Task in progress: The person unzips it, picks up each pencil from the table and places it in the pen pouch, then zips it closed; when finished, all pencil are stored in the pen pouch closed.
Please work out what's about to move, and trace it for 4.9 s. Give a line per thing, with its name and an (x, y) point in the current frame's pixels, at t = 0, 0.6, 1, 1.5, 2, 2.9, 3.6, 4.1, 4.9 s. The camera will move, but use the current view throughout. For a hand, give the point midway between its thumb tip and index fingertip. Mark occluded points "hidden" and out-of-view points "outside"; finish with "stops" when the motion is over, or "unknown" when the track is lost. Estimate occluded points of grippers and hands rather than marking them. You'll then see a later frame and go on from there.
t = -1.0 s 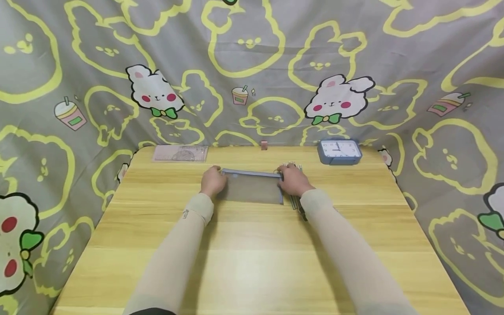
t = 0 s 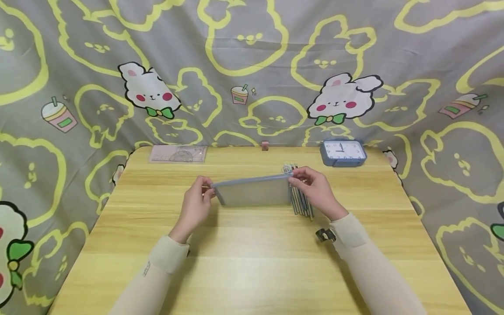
gray mesh zipper pen pouch: (254, 192) (261, 190) (258, 193) (264, 190) (256, 189) (262, 190) (257, 199) (256, 199) (246, 200)
left hand: (212, 189) (242, 175) (283, 177) (242, 176) (209, 180) (251, 191) (232, 191) (232, 189) (236, 191)
right hand: (291, 178) (287, 186) (284, 187) (293, 182) (294, 181) (281, 185) (283, 184) (280, 185) (286, 186)

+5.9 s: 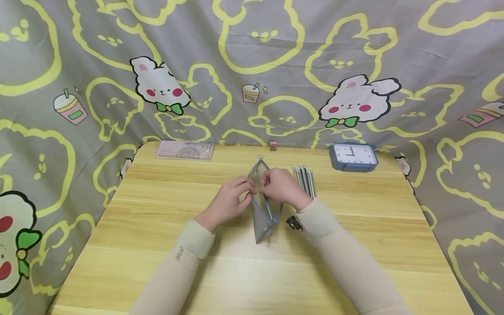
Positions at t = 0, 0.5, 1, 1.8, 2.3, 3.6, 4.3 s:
teal pencil: hidden hidden hidden (315, 194) (315, 194) (276, 202) (270, 207)
right hand: (262, 191) (265, 191) (296, 185) (317, 183) (316, 188) (273, 195) (266, 195)

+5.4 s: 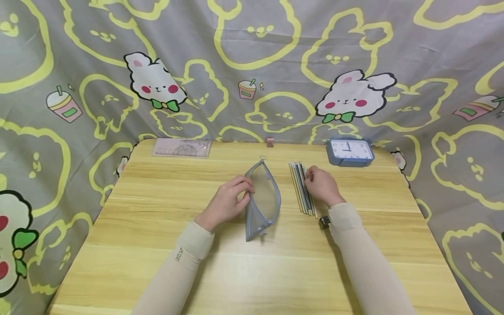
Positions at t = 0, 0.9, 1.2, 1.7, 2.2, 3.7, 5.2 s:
yellow pencil: (311, 194) (312, 192) (312, 192) (289, 191) (277, 201) hidden hidden
right hand: (309, 179) (314, 187) (313, 184) (289, 185) (275, 196) (293, 176) (307, 182)

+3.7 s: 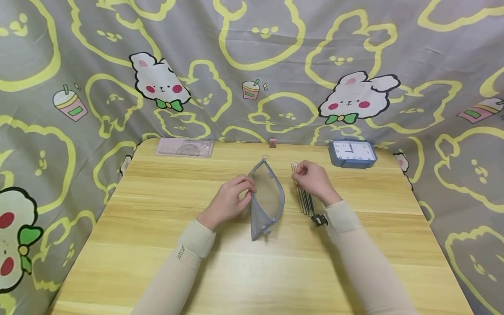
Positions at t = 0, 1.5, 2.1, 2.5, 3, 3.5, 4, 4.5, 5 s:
light blue pencil: hidden (309, 187) (283, 196) (276, 195) (273, 194) hidden hidden hidden hidden
right hand: (296, 176) (310, 182) (283, 194) (273, 191) (272, 188) (271, 187) (289, 182) (309, 181) (308, 186)

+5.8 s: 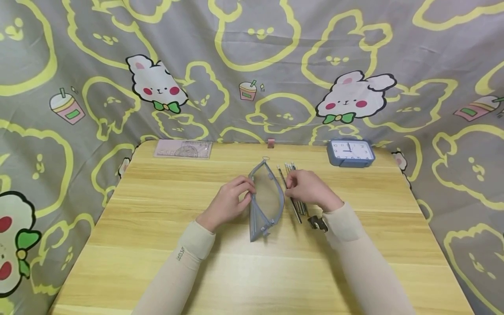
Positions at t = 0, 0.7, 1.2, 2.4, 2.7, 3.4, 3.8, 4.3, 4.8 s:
black pencil: (290, 195) (274, 205) (270, 199) hidden hidden hidden hidden hidden hidden
pale yellow pencil: hidden hidden hidden hidden (302, 191) (301, 191) (289, 188) (280, 200) (272, 196)
right hand: (290, 192) (274, 202) (270, 195) (292, 184) (302, 182) (301, 188) (289, 182) (279, 196) (269, 190)

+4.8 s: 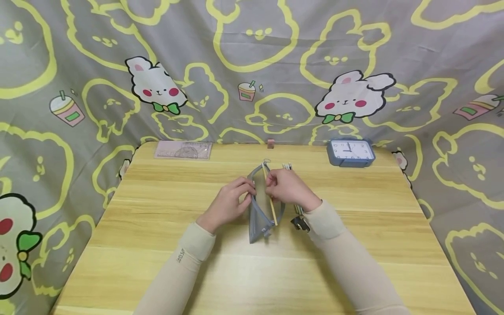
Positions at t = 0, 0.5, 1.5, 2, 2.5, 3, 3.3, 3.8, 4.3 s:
pale yellow pencil: (271, 196) (269, 198) (260, 192) (256, 188) (254, 188) (255, 187) (255, 188) hidden hidden
dark navy striped pencil: hidden hidden (297, 190) (297, 190) (297, 190) (284, 193) (277, 200) (270, 197) (269, 196)
right hand: (269, 190) (268, 193) (295, 180) (297, 185) (299, 188) (285, 192) (279, 199) (270, 194) (269, 193)

